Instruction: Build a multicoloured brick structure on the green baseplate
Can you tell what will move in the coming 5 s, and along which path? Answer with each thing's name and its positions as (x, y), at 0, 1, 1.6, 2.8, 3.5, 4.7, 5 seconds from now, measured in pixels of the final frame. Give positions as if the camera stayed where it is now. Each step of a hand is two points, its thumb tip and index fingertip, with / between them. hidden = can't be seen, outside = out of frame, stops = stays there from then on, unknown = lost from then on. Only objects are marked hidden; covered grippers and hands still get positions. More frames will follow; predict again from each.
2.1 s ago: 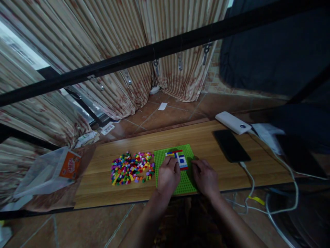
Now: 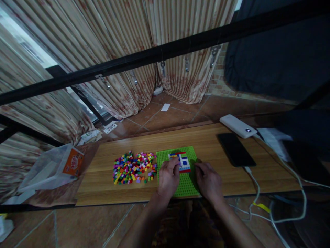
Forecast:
left hand: (177, 166)/(181, 161) (177, 166)/(182, 160) (142, 167)/(144, 163) (144, 165)/(147, 165) (141, 164)/(144, 163) (177, 161)/(181, 158) (178, 161)/(183, 158)

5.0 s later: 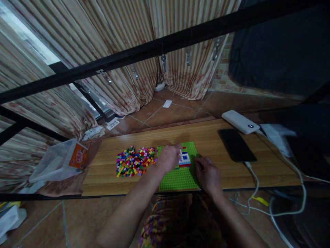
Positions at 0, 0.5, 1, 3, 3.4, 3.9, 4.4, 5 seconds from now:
left hand: (178, 156)/(183, 152) (177, 155)/(182, 151) (176, 154)/(181, 149) (144, 158)/(149, 155) (145, 158)/(149, 154) (145, 158)/(147, 157) (142, 155)/(146, 154) (142, 155)/(143, 155)

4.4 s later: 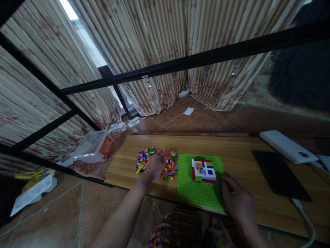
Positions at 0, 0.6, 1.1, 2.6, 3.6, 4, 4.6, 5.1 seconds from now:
small pink brick: hidden hidden (162, 158) (199, 168) (202, 170) stops
left hand: (163, 157)/(167, 157) (163, 157)/(163, 158) (161, 161)/(163, 156) (196, 168)/(197, 169) (199, 170)/(202, 172) (198, 168)/(199, 169) (197, 172)/(205, 171) (194, 177)/(200, 168)

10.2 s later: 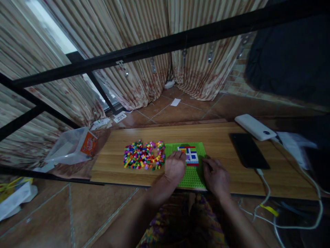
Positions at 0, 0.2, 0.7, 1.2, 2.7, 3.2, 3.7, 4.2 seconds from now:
left hand: (183, 160)/(185, 159) (184, 163)/(186, 160) (150, 148)/(152, 146) (151, 146)/(150, 146) (182, 158)/(185, 158) (182, 157)/(184, 159) (181, 158)/(183, 158) (182, 157)/(184, 156)

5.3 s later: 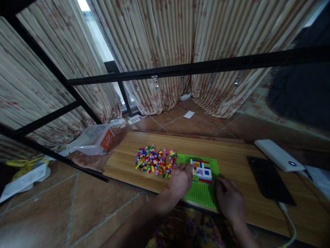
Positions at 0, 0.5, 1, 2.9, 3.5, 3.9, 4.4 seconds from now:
left hand: (188, 172)/(193, 169) (169, 158)/(172, 156) (171, 155)/(174, 154) unknown

